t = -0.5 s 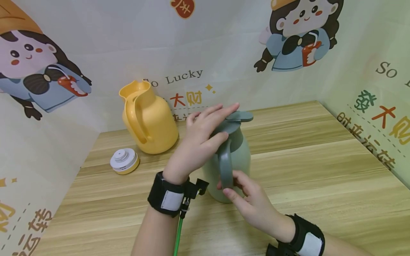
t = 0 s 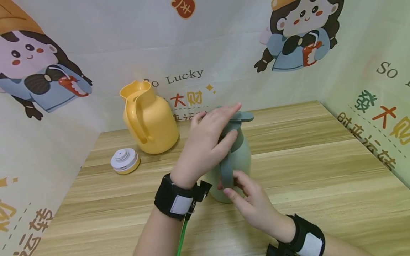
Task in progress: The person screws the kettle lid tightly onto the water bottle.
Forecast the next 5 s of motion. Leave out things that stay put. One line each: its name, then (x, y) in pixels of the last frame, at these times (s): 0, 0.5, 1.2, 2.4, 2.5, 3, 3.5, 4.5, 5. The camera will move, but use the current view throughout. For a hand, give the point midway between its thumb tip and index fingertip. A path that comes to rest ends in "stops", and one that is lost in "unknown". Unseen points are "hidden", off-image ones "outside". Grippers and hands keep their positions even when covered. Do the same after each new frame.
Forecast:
left hand: (232, 118) (234, 119) (235, 122) (233, 131) (232, 129) (224, 124) (214, 120) (211, 118) (211, 118)

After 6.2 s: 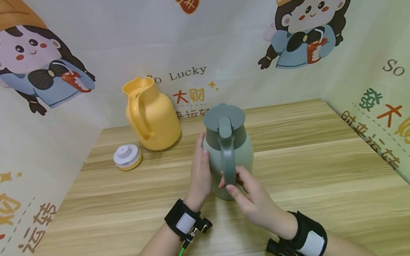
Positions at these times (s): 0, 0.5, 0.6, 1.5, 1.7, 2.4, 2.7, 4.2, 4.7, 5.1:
green thermos jug: (227, 155) (228, 154) (228, 154) (231, 153) (238, 151) (265, 134) (283, 121) (309, 104) (316, 104) (319, 107)
gray-green jug lid: (224, 117) (224, 117) (224, 117) (228, 117) (237, 115) (271, 94) (291, 79) (324, 62) (332, 63) (335, 67)
left hand: (200, 139) (201, 151) (200, 152) (216, 162) (222, 160) (248, 143) (263, 132) (282, 125) (289, 131) (293, 132)
right hand: (219, 177) (219, 172) (218, 167) (223, 163) (230, 160) (262, 139) (282, 125) (316, 99) (325, 99) (329, 100)

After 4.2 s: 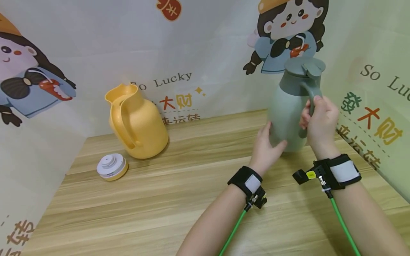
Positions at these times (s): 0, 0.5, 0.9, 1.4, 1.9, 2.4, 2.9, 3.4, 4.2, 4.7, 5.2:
green thermos jug: (293, 108) (300, 109) (302, 111) stops
gray-green jug lid: (304, 67) (312, 68) (316, 72) stops
left hand: (268, 130) (275, 135) (279, 136) (284, 138) (285, 137) (283, 137) (283, 138) (278, 139) (233, 137) (177, 125) (117, 118)
right hand: (299, 104) (307, 103) (311, 104) stops

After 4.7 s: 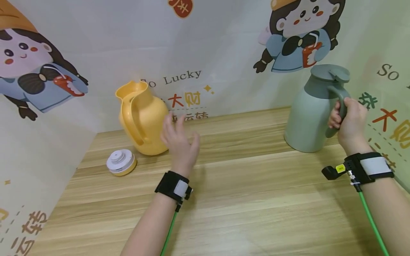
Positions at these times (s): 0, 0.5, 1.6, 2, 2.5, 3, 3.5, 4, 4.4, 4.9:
yellow thermos jug: (147, 122) (148, 122) (147, 123) (148, 125) (150, 127) (166, 120) (193, 119) (206, 126) (213, 131) (216, 140)
left hand: (186, 123) (127, 114) (145, 116) (143, 120) (143, 124) (155, 123) (174, 126) (189, 133) (196, 140) (208, 153)
right hand: (326, 106) (327, 105) (334, 99) (325, 100) (289, 108) (261, 112) (238, 120) (224, 133) (225, 137) (230, 147)

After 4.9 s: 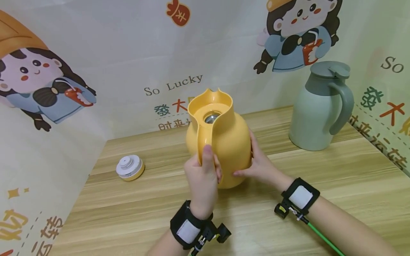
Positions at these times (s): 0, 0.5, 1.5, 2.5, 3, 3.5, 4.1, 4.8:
yellow thermos jug: (218, 142) (224, 150) (231, 163) (229, 161) (229, 161) stops
left hand: (209, 155) (220, 172) (233, 187) (234, 183) (233, 183) (235, 183) (231, 194) (221, 201)
right hand: (232, 148) (239, 158) (245, 169) (244, 167) (244, 166) (244, 167) (251, 156) (238, 162)

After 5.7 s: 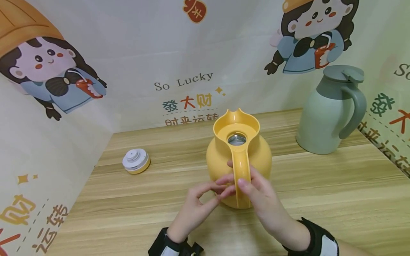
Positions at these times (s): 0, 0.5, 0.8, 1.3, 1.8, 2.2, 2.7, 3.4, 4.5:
white and yellow jug lid: (136, 161) (136, 161) (136, 161) (137, 160) (137, 160) (137, 160) (134, 161) (134, 159) (166, 140)
left hand: (218, 188) (174, 160) (146, 156) (135, 157) (132, 159) (133, 158) (130, 157) (128, 157) (154, 136)
right hand: (226, 167) (225, 169) (225, 170) (228, 174) stops

